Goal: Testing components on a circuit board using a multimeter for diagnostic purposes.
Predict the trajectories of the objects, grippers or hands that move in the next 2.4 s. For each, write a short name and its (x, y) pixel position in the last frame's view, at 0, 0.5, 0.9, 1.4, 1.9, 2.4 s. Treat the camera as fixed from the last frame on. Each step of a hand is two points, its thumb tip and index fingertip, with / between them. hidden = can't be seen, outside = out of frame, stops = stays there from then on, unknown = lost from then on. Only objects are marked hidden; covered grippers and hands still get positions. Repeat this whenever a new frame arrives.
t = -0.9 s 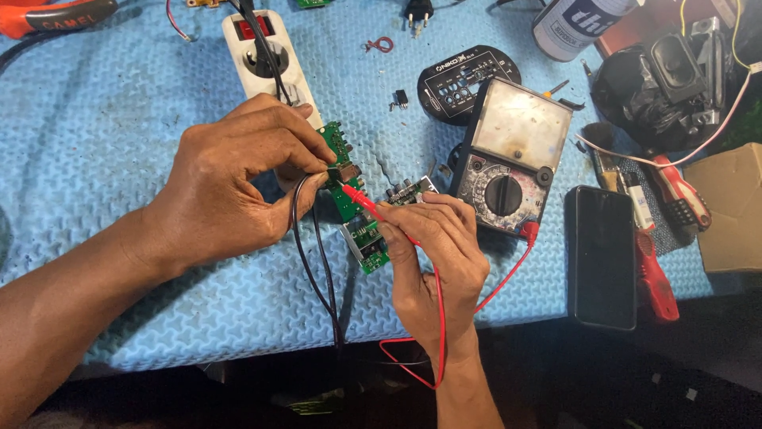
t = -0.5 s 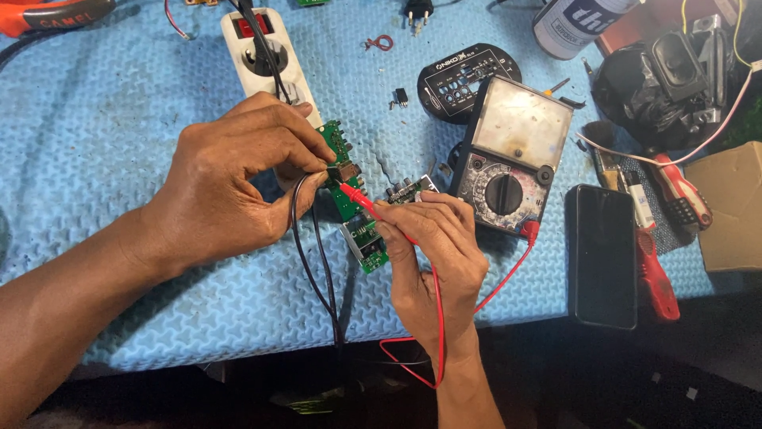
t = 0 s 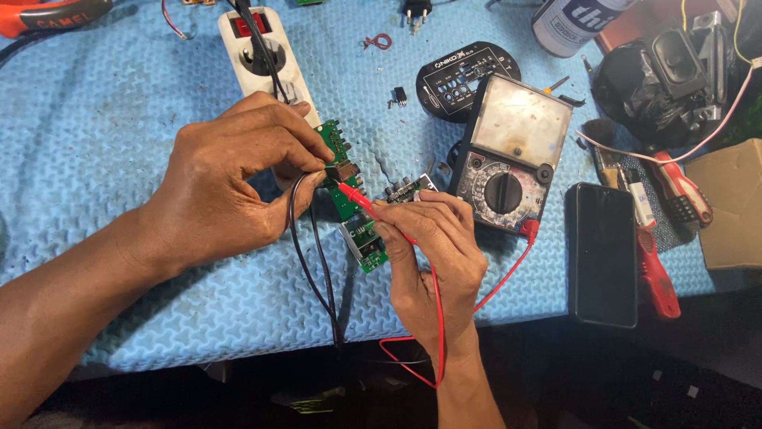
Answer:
narrow green circuit board: (341, 169) (340, 169) (340, 169) (340, 169) (342, 171) (353, 148)
red multimeter probe with lead: (360, 199) (359, 199) (354, 197) (361, 199) (385, 149) (385, 121)
black multimeter test lead: (313, 173) (313, 173) (311, 172) (312, 172) (312, 165) (299, 149)
left hand: (330, 172)/(316, 179) (330, 169)/(317, 180) (330, 169)/(317, 180) (330, 170)/(314, 181) (329, 171)/(319, 167) (308, 159)/(300, 155)
right hand: (380, 221)/(374, 217) (381, 219)/(373, 218) (374, 220)/(370, 215) (385, 219)/(376, 216) (363, 190)/(377, 162) (372, 161)/(380, 127)

